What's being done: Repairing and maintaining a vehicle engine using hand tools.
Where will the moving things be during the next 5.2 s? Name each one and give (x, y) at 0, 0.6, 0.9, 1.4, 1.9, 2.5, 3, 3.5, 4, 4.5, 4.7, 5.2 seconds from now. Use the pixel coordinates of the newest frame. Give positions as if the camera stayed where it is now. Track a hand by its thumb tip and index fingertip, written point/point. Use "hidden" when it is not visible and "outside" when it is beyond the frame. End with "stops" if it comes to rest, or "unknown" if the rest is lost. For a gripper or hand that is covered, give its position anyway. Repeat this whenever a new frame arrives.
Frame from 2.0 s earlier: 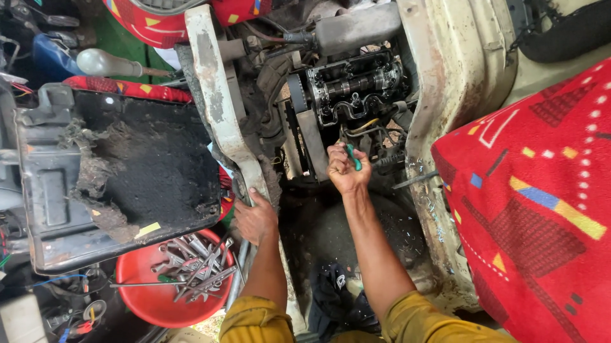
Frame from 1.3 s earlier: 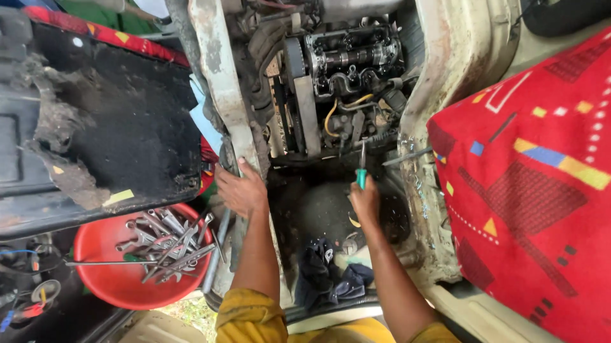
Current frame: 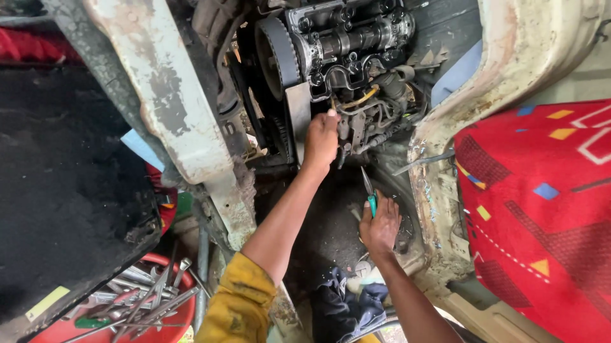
teal-handled long-nose pliers: (370, 195) (371, 197) (373, 196) (362, 158) (344, 134) (340, 137) (347, 138) (346, 136) (362, 164) (401, 206) (399, 204) (384, 210)
long yellow fuel hose: (333, 107) (333, 111) (334, 111) (324, 111) (323, 118) (324, 122) (324, 123) (322, 122) (331, 117) (332, 90) (341, 123) (315, 146)
left hand: (333, 114)/(339, 120) (334, 119)/(338, 128) (335, 117)/(340, 126) (337, 121)/(330, 120) (343, 124)/(329, 130) (347, 129)/(328, 138) (350, 131)/(327, 141) (343, 125)/(328, 143) (367, 139)/(346, 136) (331, 102)/(323, 104) (329, 136)/(323, 136) (315, 159)/(311, 153)
right hand: (369, 204)/(378, 190) (367, 205)/(377, 190) (369, 204)/(383, 192) (359, 175)/(353, 172) (349, 155)/(341, 150) (346, 148)/(339, 144) (347, 153)/(345, 154) (345, 155)/(346, 154) (363, 192)/(360, 183) (391, 227)/(389, 206) (390, 223)/(390, 203) (378, 224)/(390, 207)

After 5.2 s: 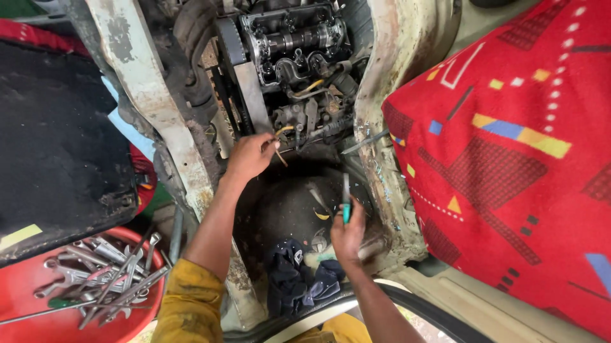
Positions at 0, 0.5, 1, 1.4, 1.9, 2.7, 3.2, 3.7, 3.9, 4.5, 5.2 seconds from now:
teal-handled long-nose pliers: (347, 202) (333, 179) (339, 171) (333, 200) (291, 258) outside outside stops
thick T-handle socket wrench: (141, 287) (141, 287) (141, 287) (141, 287) (141, 287) (141, 287) (141, 287) (148, 300) (142, 304) (136, 311) (51, 308)
thin T-handle socket wrench: (112, 285) (112, 285) (112, 285) (112, 285) (112, 285) (112, 285) (112, 285) (112, 285) (112, 285) (106, 292) (60, 292)
bunch of steel spanners: (95, 276) (95, 276) (95, 276) (95, 276) (95, 276) (95, 276) (95, 276) (95, 276) (95, 276) (95, 276) (115, 275)
left hand: (278, 151)/(276, 149) (316, 89)/(313, 83) (317, 81)/(314, 74) (264, 195)/(256, 198) (207, 290)/(206, 289) (94, 288)/(78, 288) (164, 293)/(146, 274) (146, 301)/(151, 281) (143, 309)/(147, 282) (148, 300)/(135, 283) (103, 300)/(97, 299)
right hand: (340, 214)/(349, 196) (327, 210)/(336, 196) (330, 213)/(338, 195) (330, 215)/(341, 197) (317, 221)/(323, 207) (213, 272)/(205, 252) (209, 273)/(199, 256) (209, 274)/(199, 259) (209, 275)/(200, 259) stops

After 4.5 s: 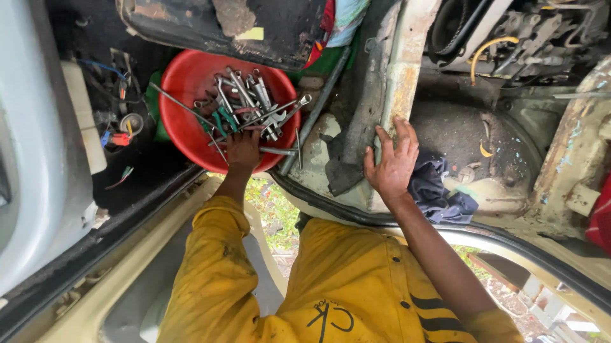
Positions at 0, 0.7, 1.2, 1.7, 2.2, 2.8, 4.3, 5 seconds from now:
thick T-handle socket wrench: (269, 150) (225, 104) (196, 85) (227, 89) stops
thin T-handle socket wrench: (260, 118) (229, 100) (197, 82) (204, 90) stops
left hand: (258, 152)/(254, 131) (232, 129)/(227, 126) (230, 117)/(208, 112) (256, 134)/(270, 121) (233, 137)/(236, 122) (256, 127)/(245, 110) (249, 134)/(236, 127) (264, 127)/(225, 122)

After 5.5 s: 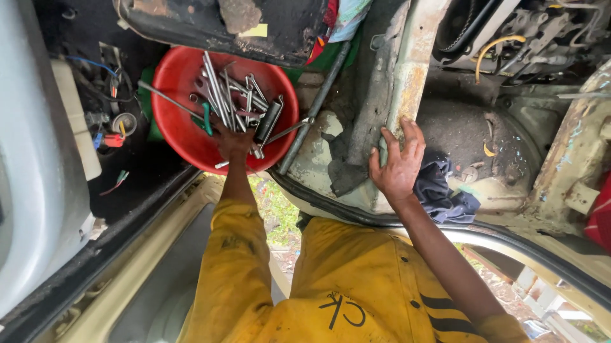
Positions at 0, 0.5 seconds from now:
thick T-handle socket wrench: (215, 88) (205, 109)
thin T-handle socket wrench: (219, 95) (176, 105)
bunch of steel spanners: (241, 103) (241, 118)
left hand: (250, 133)/(209, 117) (222, 144)/(209, 130)

